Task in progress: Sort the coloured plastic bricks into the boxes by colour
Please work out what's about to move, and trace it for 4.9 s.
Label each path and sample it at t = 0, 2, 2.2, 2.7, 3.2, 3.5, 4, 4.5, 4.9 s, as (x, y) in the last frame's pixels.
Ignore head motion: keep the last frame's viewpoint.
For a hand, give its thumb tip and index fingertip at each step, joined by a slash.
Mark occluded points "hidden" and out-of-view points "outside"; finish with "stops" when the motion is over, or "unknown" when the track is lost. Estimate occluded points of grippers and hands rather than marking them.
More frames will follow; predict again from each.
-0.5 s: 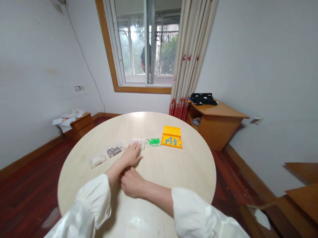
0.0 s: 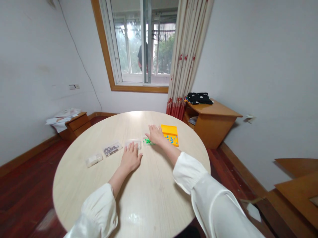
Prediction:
clear box of green bricks: (150, 141) (150, 141) (150, 141) (150, 141) (150, 141) (150, 140) (170, 135) (172, 138) (172, 138)
clear box of white bricks: (133, 144) (133, 144) (133, 144) (133, 144) (133, 144) (133, 144) (133, 144) (135, 142) (149, 123)
left hand: (141, 153)/(136, 144) (164, 150)/(161, 141) (162, 146)/(158, 134) (165, 147)/(163, 137) (162, 145)/(159, 139) (151, 144)/(151, 134) (166, 139)/(168, 131) (142, 143)/(139, 134) (152, 129)/(149, 119)
right hand: (146, 134)/(148, 125) (176, 131)/(176, 128) (174, 134)/(172, 131) (175, 133)/(171, 130) (163, 137)/(162, 133) (164, 138)/(163, 133) (181, 133)/(181, 128) (164, 137)/(162, 133) (138, 166)/(134, 160)

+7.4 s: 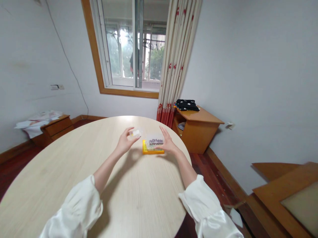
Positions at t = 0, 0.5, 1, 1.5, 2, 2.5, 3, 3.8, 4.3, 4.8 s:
small clear box with white label: (135, 134) (155, 136) (153, 133) (152, 133) (152, 135) (152, 135) (152, 135) (152, 135) (153, 135) (113, 153)
left hand: (138, 138)/(135, 129) (147, 134)/(145, 130) (147, 131)/(153, 134) (135, 139)/(137, 139) (110, 175)/(108, 162) unknown
right hand: (154, 148)/(160, 126) (165, 135)/(163, 134) unknown

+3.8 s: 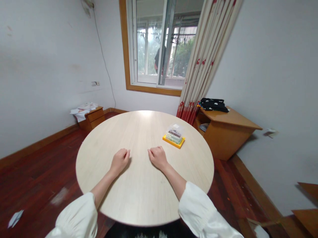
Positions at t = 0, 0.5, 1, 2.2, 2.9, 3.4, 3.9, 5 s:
small clear box with white label: (176, 128) (176, 128) (142, 138) (141, 147) (145, 141) (147, 145) (142, 142) (126, 142)
bunch of small yellow bricks: hidden hidden hidden (143, 147) (142, 145) (147, 148) (144, 149) (143, 155)
left hand: (130, 151)/(127, 158) (125, 155)/(121, 158) (131, 136)/(138, 140) (138, 139)/(146, 140) (141, 138)/(144, 136) (146, 143)/(148, 139) (141, 139)/(144, 137) (123, 141)/(124, 139)
right hand: (148, 150)/(149, 154) (174, 129)/(177, 123) (144, 140)/(143, 134) (150, 136)/(149, 140) (148, 142)/(144, 142) (146, 143)/(146, 143) (143, 143)/(144, 144) (148, 138)/(147, 145)

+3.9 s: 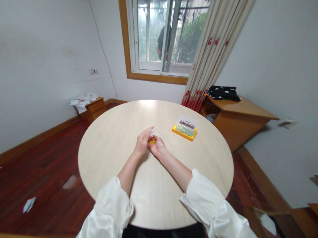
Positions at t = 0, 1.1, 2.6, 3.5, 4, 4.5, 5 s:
clear hinged box for brown bricks: (187, 123) (187, 123) (185, 123) (145, 135) stops
small clear box with white label: (151, 134) (132, 134) (132, 134) (129, 135) stops
bunch of small yellow bricks: (153, 141) (152, 148) stops
bunch of small brown bricks: (187, 124) (187, 124) (184, 125) (145, 136) stops
left hand: (150, 130)/(153, 128) (128, 132)/(129, 131) (131, 134)/(135, 133) (136, 128)/(146, 129) (139, 129)/(145, 128) (138, 129)/(144, 128) (139, 129)/(147, 130)
right hand: (151, 134)/(152, 135) (156, 129)/(156, 137) (182, 125)/(191, 117) (144, 140)/(146, 130) (144, 139)/(145, 129) (142, 139)/(143, 130) (147, 133)/(146, 128)

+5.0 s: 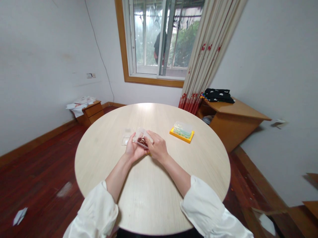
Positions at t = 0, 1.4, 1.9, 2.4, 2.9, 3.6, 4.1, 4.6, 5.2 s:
clear hinged box for brown bricks: (142, 139) (152, 139) (155, 140) (152, 136) (144, 133) (138, 133) (136, 134) (136, 135) (143, 137)
bunch of small brown bricks: (142, 141) (150, 141) (156, 145) (153, 144) (154, 144) (156, 145) (150, 150) stops
left hand: (137, 133)/(145, 133) (149, 134)/(150, 129) (156, 138)/(157, 132) (149, 135)/(151, 129) (139, 130)/(145, 127) (128, 130)/(136, 127) (126, 131)/(134, 128) (127, 133)/(135, 129) (132, 134)/(138, 131)
right hand: (146, 137)/(144, 132) (157, 137)/(154, 136) (156, 139)/(155, 141) (154, 137)/(153, 139) (155, 138)/(155, 139) (159, 136)/(160, 142) (161, 135)/(156, 136) (163, 135)/(157, 131) (148, 140)/(146, 138)

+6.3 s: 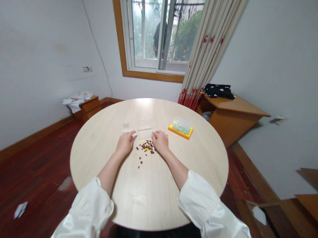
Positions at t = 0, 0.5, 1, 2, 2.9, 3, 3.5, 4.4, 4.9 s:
clear box of white bricks: (182, 124) (182, 124) (182, 124) (182, 124) (182, 124) (182, 124) (181, 123) (171, 126) (160, 129)
clear hinged box for brown bricks: (145, 133) (142, 132) (132, 128) (127, 130) stops
small clear box with white label: (127, 130) (127, 130) (116, 129) (109, 136) stops
bunch of small yellow bricks: (147, 149) (147, 149) (147, 149) (147, 153) hidden hidden hidden hidden (152, 154)
bunch of small brown bricks: (148, 147) (148, 147) (148, 147) (146, 151) (151, 149) (152, 149) (155, 149) (153, 152) (152, 154)
left hand: (134, 138)/(136, 133) (138, 139)/(139, 137) (127, 134)/(128, 133) (128, 139)/(133, 135) (157, 149)/(157, 150) (157, 148)/(157, 151) (155, 144)/(153, 149) (160, 149)/(163, 145) (157, 145)/(159, 142)
right hand: (153, 135)/(151, 134) (149, 137)/(149, 133) (152, 135)/(152, 131) (149, 135)/(144, 138) (163, 127)/(157, 129) (169, 124)/(165, 123) (180, 126)/(183, 122) (167, 127)/(173, 122) (156, 132)/(161, 125)

